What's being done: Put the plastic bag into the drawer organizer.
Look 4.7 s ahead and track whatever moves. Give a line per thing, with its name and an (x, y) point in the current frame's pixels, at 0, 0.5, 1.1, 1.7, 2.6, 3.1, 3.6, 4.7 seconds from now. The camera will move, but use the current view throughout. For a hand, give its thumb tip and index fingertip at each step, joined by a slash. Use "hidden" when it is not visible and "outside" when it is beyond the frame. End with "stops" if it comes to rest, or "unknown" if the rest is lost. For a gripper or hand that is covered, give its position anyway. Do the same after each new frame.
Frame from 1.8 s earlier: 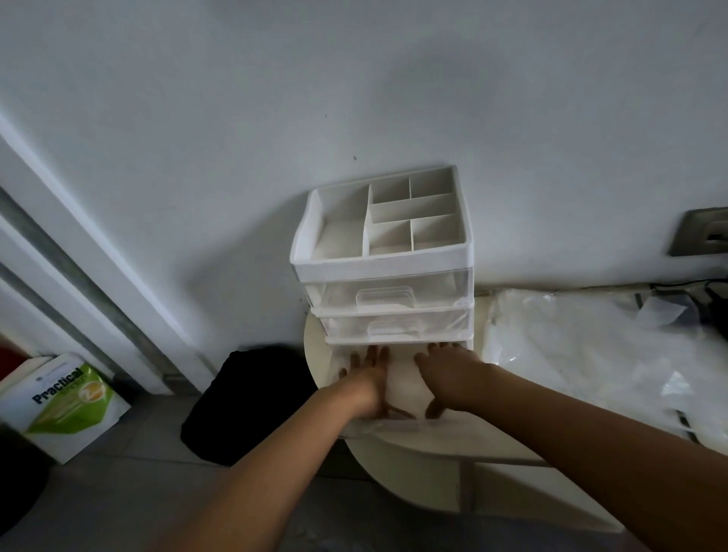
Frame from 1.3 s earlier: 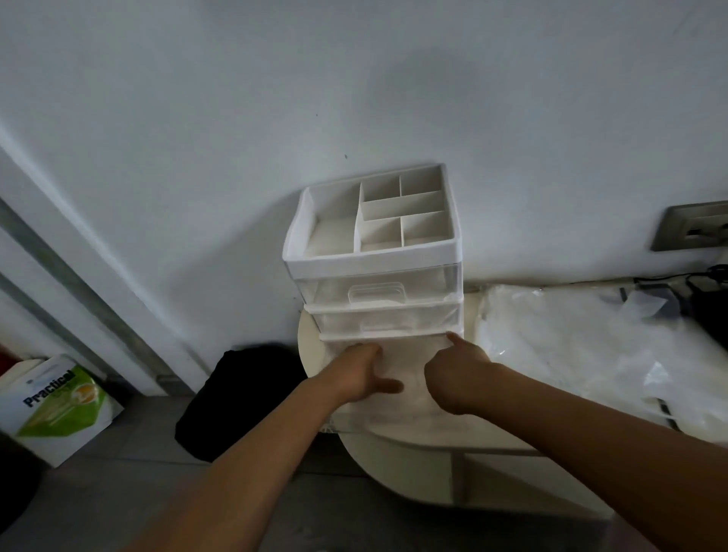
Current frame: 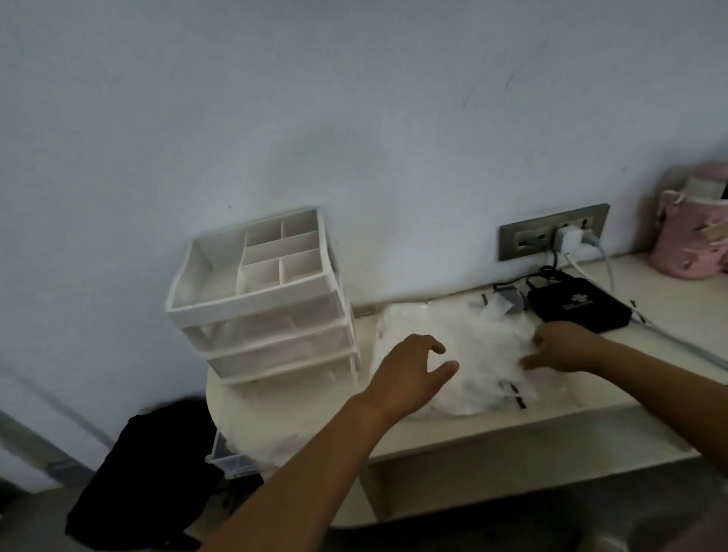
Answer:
clear plastic glove: (495, 353) (514, 329) (492, 314) (422, 340) (305, 391) (283, 415) (274, 411) (298, 408)
left hand: (457, 362)/(445, 348) (497, 388)/(460, 347) (419, 299)/(461, 332) (381, 313)/(393, 317) (276, 378)/(277, 386) (256, 396)/(259, 404) (244, 372)/(242, 380) (294, 439)/(276, 377)
right hand: (515, 360)/(535, 355) (542, 291)/(549, 308) (512, 271)/(494, 285) (483, 379)/(464, 351) (340, 346)/(363, 357) (298, 400)/(281, 391) (301, 406)/(291, 392) (341, 400)/(338, 395)

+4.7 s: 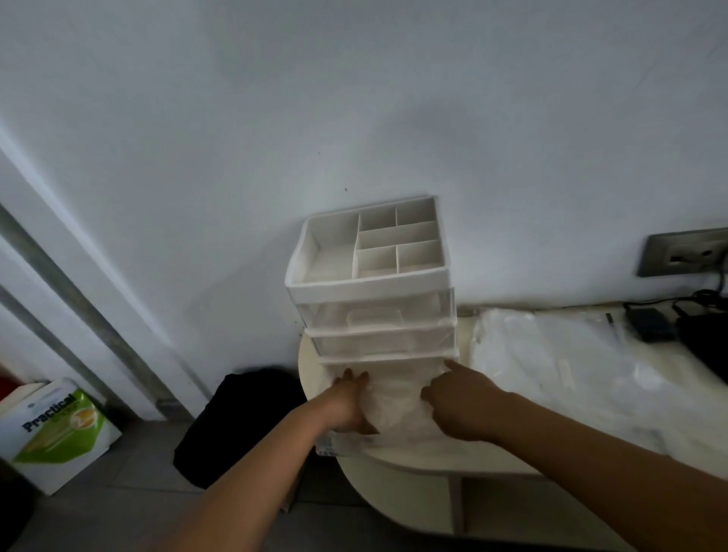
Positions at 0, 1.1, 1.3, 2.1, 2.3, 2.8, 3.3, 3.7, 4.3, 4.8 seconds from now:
clear plastic glove: hidden (642, 390) (663, 386) outside outside (626, 356) (450, 372) (405, 391) (378, 403) (379, 411)
left hand: (381, 432)/(365, 365) (621, 400)/(585, 353) (630, 421)/(582, 364) (665, 334)/(613, 338) (666, 302)/(644, 317) (582, 304)/(575, 311) (410, 304)/(412, 321) (359, 346)/(358, 372) (348, 360)/(348, 375) (378, 403)/(369, 387)
right hand: (436, 403)/(430, 396) (668, 404)/(685, 406) (683, 380)/(698, 390) outside outside/(715, 291) (700, 245)/(628, 293) (513, 320)/(514, 346) (469, 275)/(502, 305) (383, 400)/(380, 380) (374, 416)/(372, 380)

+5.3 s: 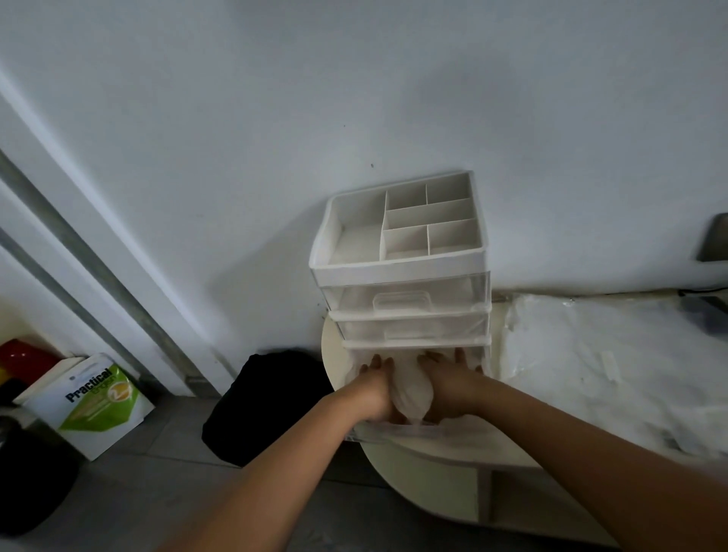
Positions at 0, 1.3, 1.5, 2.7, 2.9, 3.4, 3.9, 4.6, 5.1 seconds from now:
clear plastic glove: hidden (722, 387) outside outside outside (623, 395) (457, 374) (411, 387) (400, 392)
left hand: (409, 416)/(393, 355) (666, 390)/(641, 354) (717, 426)/(657, 359) outside (699, 311)/(706, 322) (563, 322)/(554, 318) (403, 308)/(403, 317) (388, 354)/(390, 364) (370, 341)/(357, 336)
right hand: (420, 415)/(417, 355) outside outside outside outside (676, 309)/(564, 301) (507, 341)/(506, 345) (424, 373)/(407, 353) (417, 397)/(409, 359)

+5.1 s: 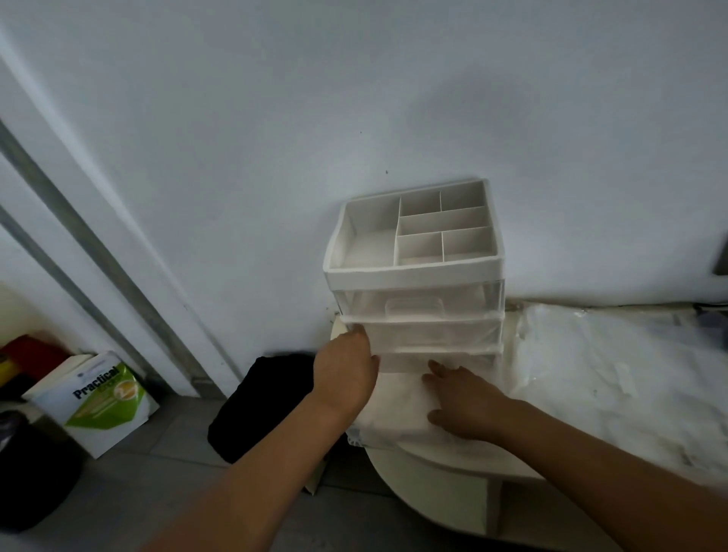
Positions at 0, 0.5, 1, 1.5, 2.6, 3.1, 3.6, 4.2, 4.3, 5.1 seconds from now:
clear plastic glove: (412, 398) (420, 397) (431, 401) (469, 413) (469, 413) (469, 413) (469, 413) hidden hidden hidden
clear plastic glove: hidden hidden hidden hidden outside outside (655, 398) (459, 396) (448, 402) (411, 398)
left hand: (381, 347)/(367, 340) (428, 427)/(408, 361) (425, 421)/(406, 351) (454, 350)/(427, 369) (708, 355)/(693, 368) (617, 263)/(636, 313) (601, 333)/(617, 338) (407, 336)/(411, 344) (399, 341)/(401, 348) (387, 358)/(386, 369)
right hand: (426, 404)/(418, 365) (419, 426)/(415, 364) (439, 380)/(442, 375) (678, 346)/(700, 344) outside outside (646, 381)/(636, 315) (502, 363)/(505, 369) (494, 362)/(500, 366) (428, 407)/(412, 374)

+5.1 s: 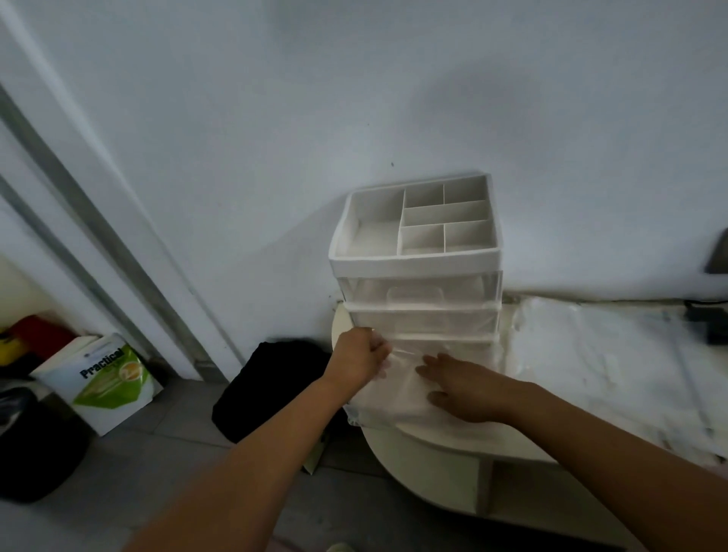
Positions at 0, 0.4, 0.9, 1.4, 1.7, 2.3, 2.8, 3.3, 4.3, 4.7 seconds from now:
clear plastic glove: (409, 381) (412, 387) (426, 385) (431, 386) (461, 391) (461, 391) (461, 391) (461, 391) (461, 391) hidden
clear plastic glove: hidden hidden hidden hidden hidden (710, 400) outside outside outside (503, 377)
left hand: (387, 344)/(386, 355) (410, 336)/(391, 352) (426, 407)/(411, 357) (405, 385)/(397, 351) (469, 344)/(443, 361) (701, 437)/(642, 371) (709, 441)/(639, 372) (702, 419)/(661, 362) (647, 313)/(642, 326) (457, 326)/(455, 325)
right hand: (425, 391)/(410, 359) (418, 401)/(409, 363) (431, 385)/(437, 343) (462, 355)/(451, 355) (672, 342)/(693, 358) outside outside outside (701, 343)/(635, 302) (542, 352)/(530, 351)

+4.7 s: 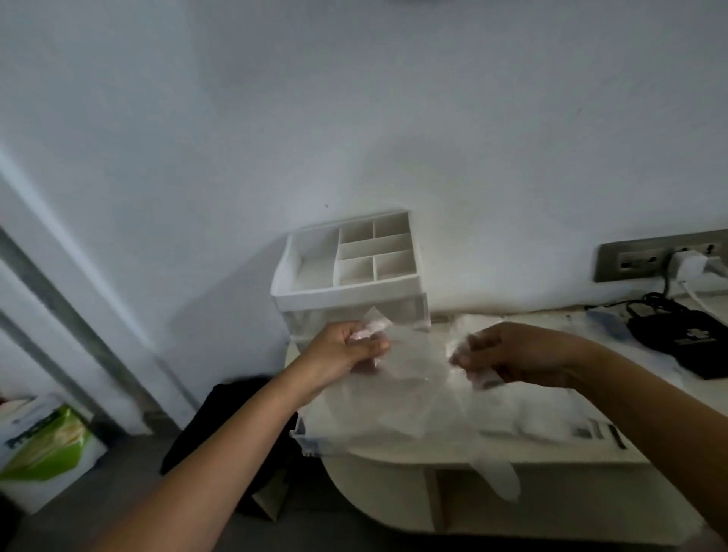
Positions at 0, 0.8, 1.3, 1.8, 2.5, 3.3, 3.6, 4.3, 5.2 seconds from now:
clear plastic glove: (419, 387) (355, 407) (362, 408) (365, 408) (375, 401) (375, 401) (375, 401) (375, 401) hidden
clear plastic glove: hidden hidden hidden hidden hidden (624, 380) (656, 345) (578, 354) (386, 385)
left hand: (386, 347)/(384, 346) (337, 374)/(329, 380) (354, 383)/(347, 386) (363, 431)/(348, 383) (356, 398)/(353, 386) (589, 419)/(551, 368) (586, 395)/(553, 369) (548, 332)/(544, 321) (347, 337)/(347, 348)
right hand: (455, 362)/(449, 362) (368, 400)/(349, 377) (363, 415)/(352, 396) (382, 389)/(391, 363) (443, 348)/(451, 367) (661, 378)/(659, 384) (711, 299)/(683, 299) (606, 307)/(628, 309) (434, 352)/(432, 350)

